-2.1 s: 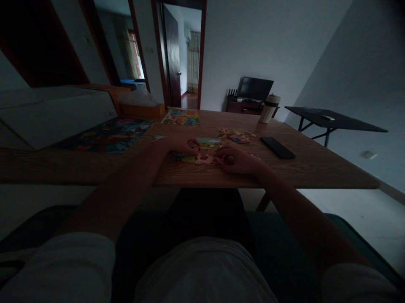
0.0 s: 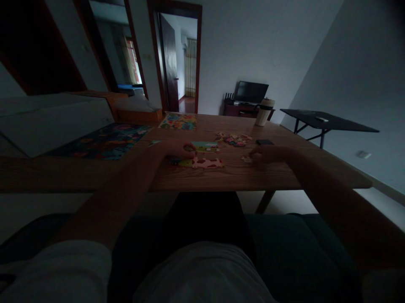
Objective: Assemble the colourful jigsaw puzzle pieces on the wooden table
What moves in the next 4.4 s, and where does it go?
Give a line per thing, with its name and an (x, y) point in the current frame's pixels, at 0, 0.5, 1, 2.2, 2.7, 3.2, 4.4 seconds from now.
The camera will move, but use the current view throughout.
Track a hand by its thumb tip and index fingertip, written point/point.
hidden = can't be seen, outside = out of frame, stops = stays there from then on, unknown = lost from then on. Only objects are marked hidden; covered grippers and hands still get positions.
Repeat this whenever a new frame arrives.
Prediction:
small pale pink jigsaw piece: (247, 159) (224, 148) (200, 176) (200, 173) (214, 174) (214, 174) (203, 176)
left hand: (195, 157)/(195, 151) (195, 156)/(195, 150) (195, 157)/(196, 152) (195, 157)/(196, 152) (196, 157)/(195, 152) (196, 157)/(196, 152) (198, 165)/(200, 151)
right hand: (249, 165)/(250, 161) (228, 151)/(228, 149) (206, 172)/(196, 171) (207, 179)/(199, 169) (222, 179)/(212, 169) (217, 180)/(212, 168) (210, 182)/(200, 172)

